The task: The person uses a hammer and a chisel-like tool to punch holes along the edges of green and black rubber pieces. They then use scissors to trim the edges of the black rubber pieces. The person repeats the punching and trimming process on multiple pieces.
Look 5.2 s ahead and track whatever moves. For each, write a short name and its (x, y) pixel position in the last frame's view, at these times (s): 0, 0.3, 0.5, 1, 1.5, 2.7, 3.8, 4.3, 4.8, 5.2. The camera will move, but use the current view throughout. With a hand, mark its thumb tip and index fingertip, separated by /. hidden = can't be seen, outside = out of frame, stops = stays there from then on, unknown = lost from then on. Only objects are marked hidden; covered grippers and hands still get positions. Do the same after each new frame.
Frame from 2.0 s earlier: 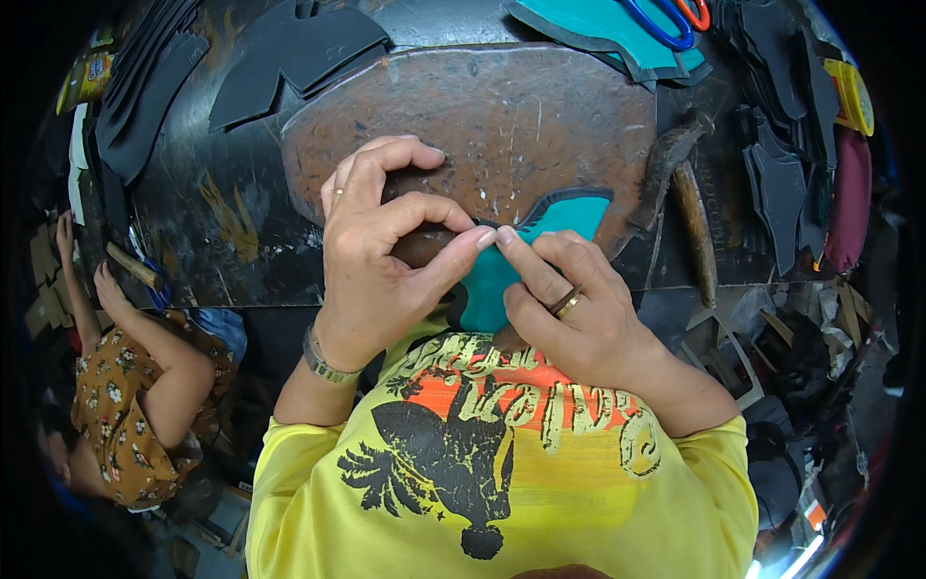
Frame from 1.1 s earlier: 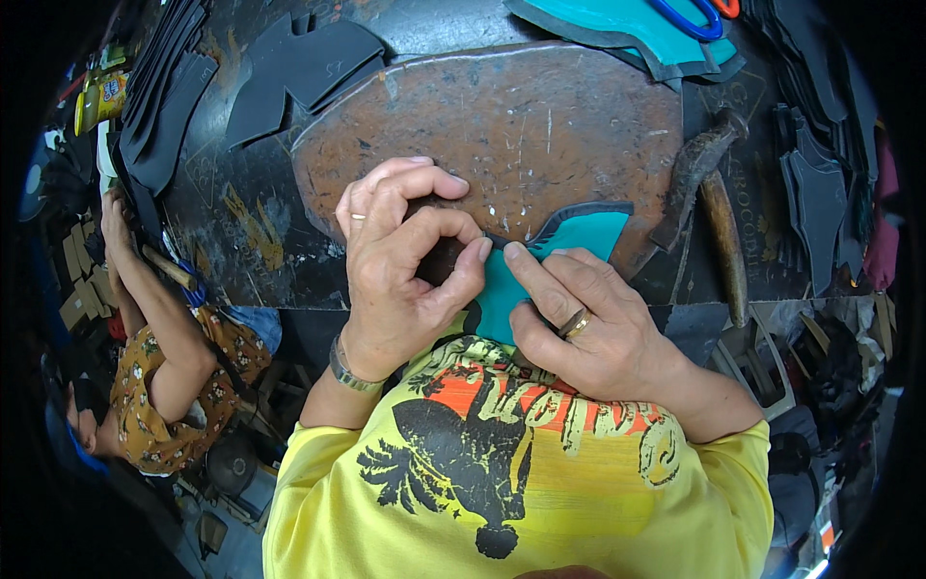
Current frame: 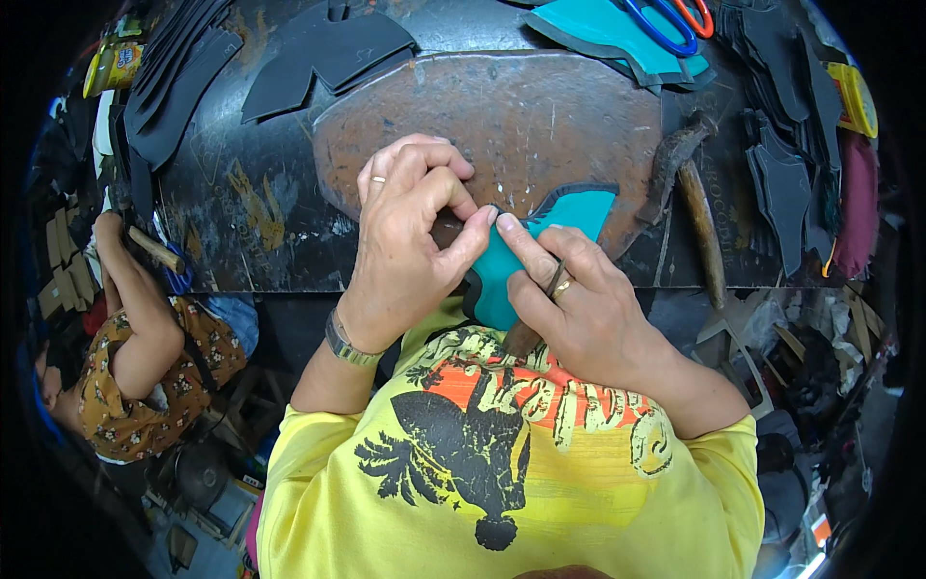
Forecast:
teal and black rubber piece: (515, 249) (511, 250) (514, 251) (511, 247) (505, 148) (500, 171) (490, 187) (537, 258) (538, 227) (542, 242)
hammer with wooden handle: (692, 185) (692, 185) (692, 185) (692, 185) (691, 172) (625, 208) (686, 140) (773, 178) (633, 214) (640, 222)
awl-like tool with wooden handle: (527, 330) (525, 326) (529, 315) (767, 264) (706, 251) (679, 336) (720, 251) (774, 348) (685, 323) (682, 329)
left hand: (482, 217)/(462, 219) (480, 202)/(451, 197) (484, 187)/(456, 177) (496, 217)/(479, 182) (467, 231)/(454, 234) (498, 231)/(508, 218) (367, 213)/(407, 181) (416, 204)/(426, 174) (513, 196)/(479, 168) (515, 214)/(533, 180)
right hand: (530, 311)/(532, 285) (535, 304)/(541, 288) (536, 291)/(540, 277) (701, 250)/(704, 217) (696, 220)/(724, 213) (636, 277)/(640, 239) (683, 206)/(698, 145) (733, 263)/(776, 197) (644, 277)/(644, 232) (644, 277)/(645, 242)

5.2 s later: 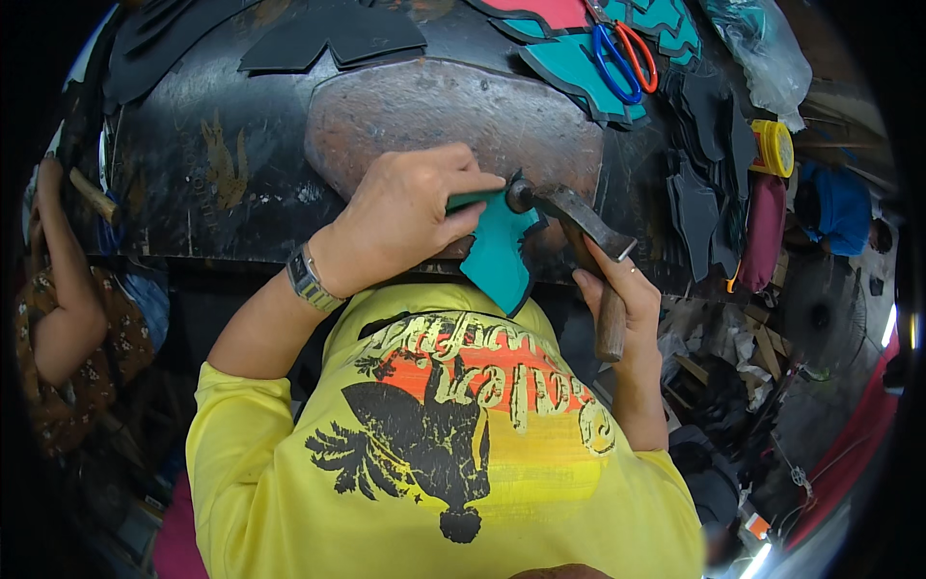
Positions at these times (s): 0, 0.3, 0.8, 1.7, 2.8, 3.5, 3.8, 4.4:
teal and black rubber piece: (495, 234) (500, 245) (510, 248) (513, 249) (502, 247) (500, 244) (498, 244) (488, 251)
hammer with wooden handle: (576, 229) (589, 244) (599, 247) (587, 255) (580, 228) (636, 242) (650, 218) (629, 196)
awl-like tool with wooden handle: (611, 318) (618, 330) (626, 337) (613, 349) (598, 317) (634, 354) (643, 307) (556, 285)
left hand: (474, 209)/(496, 181) (467, 228)/(500, 193) (477, 235)/(505, 203) (474, 239)/(517, 199) (476, 231)/(500, 206) (475, 231)/(492, 212) (481, 232)/(491, 209) (466, 228)/(479, 208)
right hand: (575, 277)/(581, 244) (584, 276)/(596, 252) (586, 286)/(604, 247) (582, 288)/(598, 264) (579, 272)/(599, 239) (586, 286)/(610, 255) (623, 259)/(640, 230) (508, 238)/(515, 228)

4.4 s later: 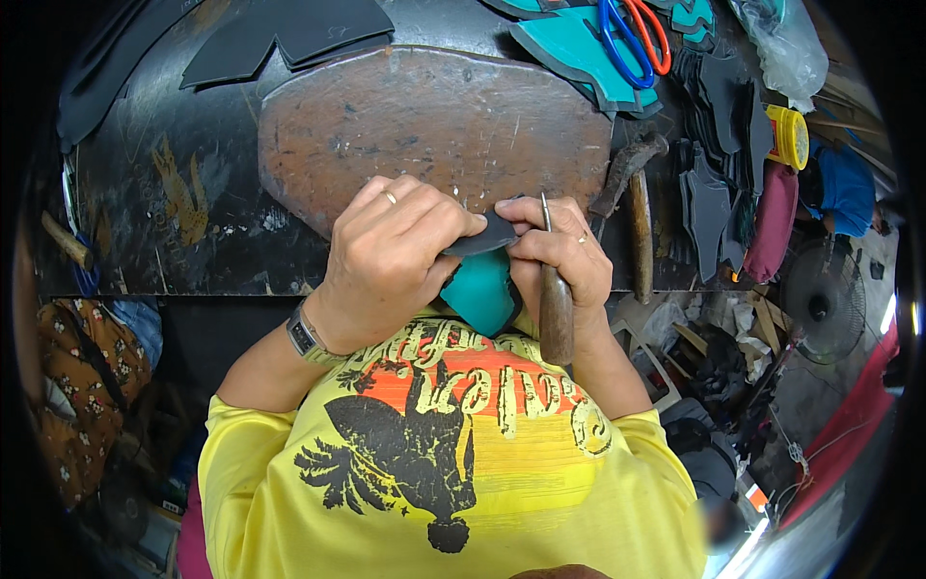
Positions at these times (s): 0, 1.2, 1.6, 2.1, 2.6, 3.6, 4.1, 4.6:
awl-like tool with wooden handle: (556, 301) (536, 333) (535, 338) (528, 348) (520, 353) (501, 361) (509, 339) (567, 306)
left hand: (454, 239)/(468, 222) (462, 251)/(470, 223) (442, 253)/(475, 235) (435, 256)/(468, 235) (442, 262)/(463, 239) (446, 234)/(466, 218) (442, 228)/(470, 212) (445, 223)/(469, 210)
right hand: (503, 247)/(510, 240) (507, 295)/(510, 272) (508, 300)/(510, 280) (504, 306)/(509, 284) (503, 310)/(500, 284) (484, 312)/(489, 289) (490, 300)/(493, 279) (509, 282)/(518, 252)

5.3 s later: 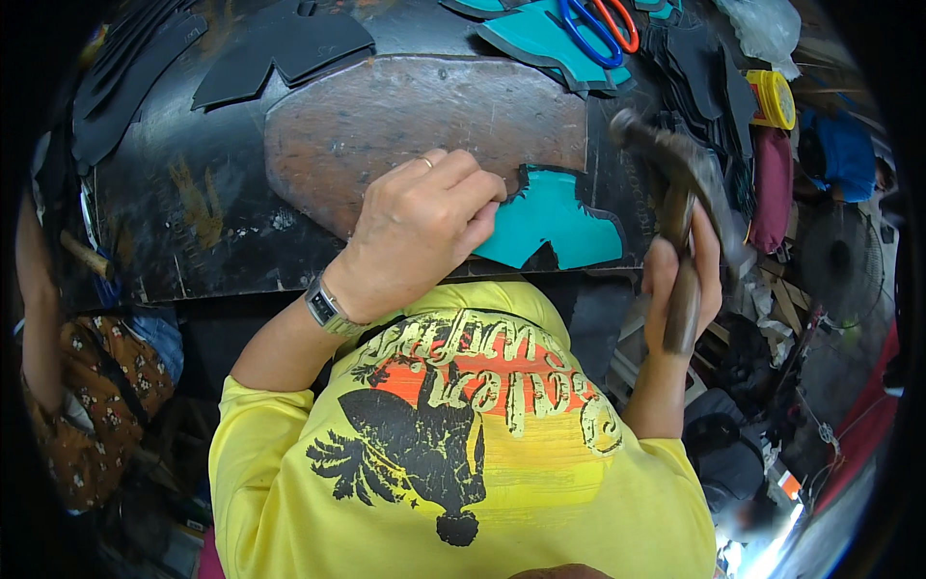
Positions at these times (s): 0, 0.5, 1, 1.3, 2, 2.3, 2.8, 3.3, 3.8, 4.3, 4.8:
teal and black rubber piece: (538, 223) (528, 229) (529, 228) (521, 226) (539, 222) (548, 251) (550, 285) (498, 218) (514, 211) stops
hammer with wooden handle: (677, 185) (572, 240) (597, 226) (570, 243) (635, 182) (620, 170) stops
awl-like tool with wooden handle: (681, 304) (591, 343) (633, 332) (592, 337) (644, 278) (664, 261) (716, 303) (540, 244) (532, 284) (526, 290) (541, 290)
left hand: (484, 205)/(492, 196) (483, 203)/(484, 193) (470, 201)/(476, 189) (469, 201)/(472, 192) (469, 218)/(470, 210) (470, 262)/(483, 248) (481, 284)/(499, 273) (467, 202)/(467, 190) (455, 208)/(463, 195) (460, 209)/(463, 194) (461, 215)/(460, 201)
right hand: (640, 235)/(664, 203) (575, 293)/(571, 236) (592, 287)/(605, 241) (575, 296)/(584, 249) (627, 226)/(647, 186) (641, 204)/(658, 173) (679, 249)/(658, 238) (475, 247)/(512, 197) (494, 250)/(505, 237) (489, 256)/(498, 247) (489, 257)/(502, 248)

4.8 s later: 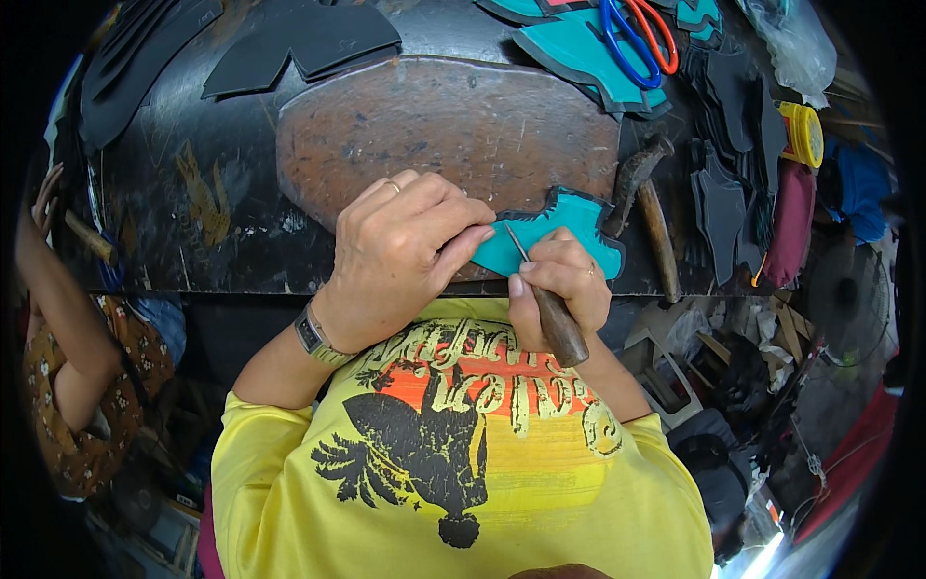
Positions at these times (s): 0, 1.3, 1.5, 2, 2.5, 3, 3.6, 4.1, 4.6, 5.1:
teal and black rubber piece: (535, 232) (534, 231) (533, 230) (528, 230) (528, 229) (522, 230) stops
awl-like tool with wooden handle: (554, 316) (561, 306) (557, 304) (542, 308) (563, 303) (542, 310) (541, 316) (549, 311) (542, 314) (567, 295)
left hand: (479, 232)/(480, 218) (472, 240)/(476, 220) (474, 240)/(478, 222) (470, 248)/(469, 229) (472, 246)/(472, 232) (462, 257)/(463, 239) (457, 262)/(455, 249) (458, 266)/(453, 254) (449, 267)/(447, 258) (430, 277)/(447, 251)

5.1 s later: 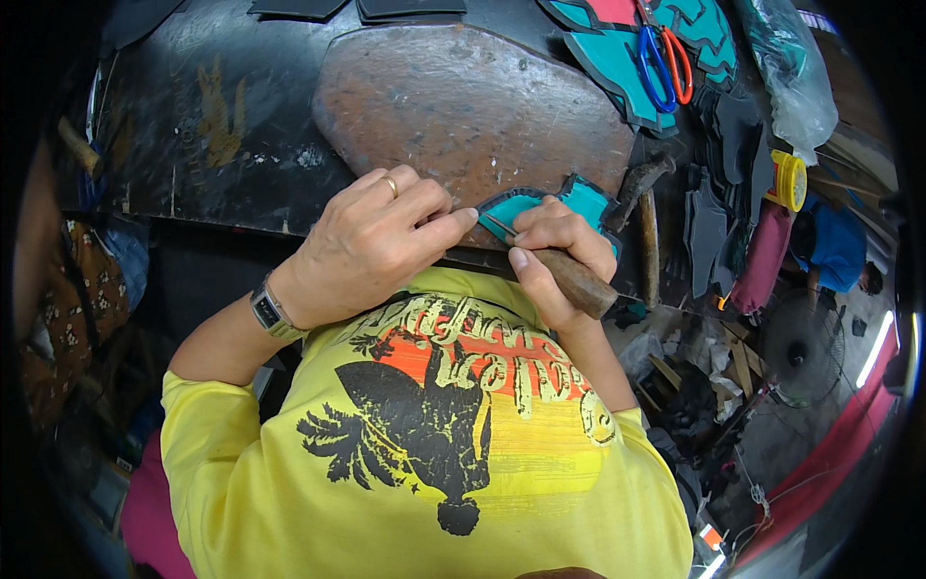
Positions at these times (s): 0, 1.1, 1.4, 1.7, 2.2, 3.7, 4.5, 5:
teal and black rubber piece: (530, 211) (556, 224) (551, 226) (546, 223) (569, 217) (505, 95) (492, 111) (501, 125)
hammer with wooden handle: (647, 211) (700, 232) (639, 243) (616, 234) (680, 200) (526, 235) (654, 167) (591, 155)
awl-like tool with wooden handle: (570, 275) (686, 326) (641, 347) (626, 336) (671, 314) (557, 319) (645, 298) (588, 235)
left hand: (436, 240)/(459, 217) (490, 281)/(531, 251) (487, 286)/(527, 254) (488, 291)/(524, 256) (532, 248)/(582, 211) (471, 105)/(475, 79) (473, 153)/(486, 134) (488, 148)/(522, 101)
right hand: (505, 254)/(520, 246) (641, 267)/(673, 240) (588, 285)/(621, 250) (571, 276)/(599, 237) (633, 257)/(677, 213) (523, 289)/(539, 229) (606, 236)/(660, 178) (568, 207)/(599, 160)

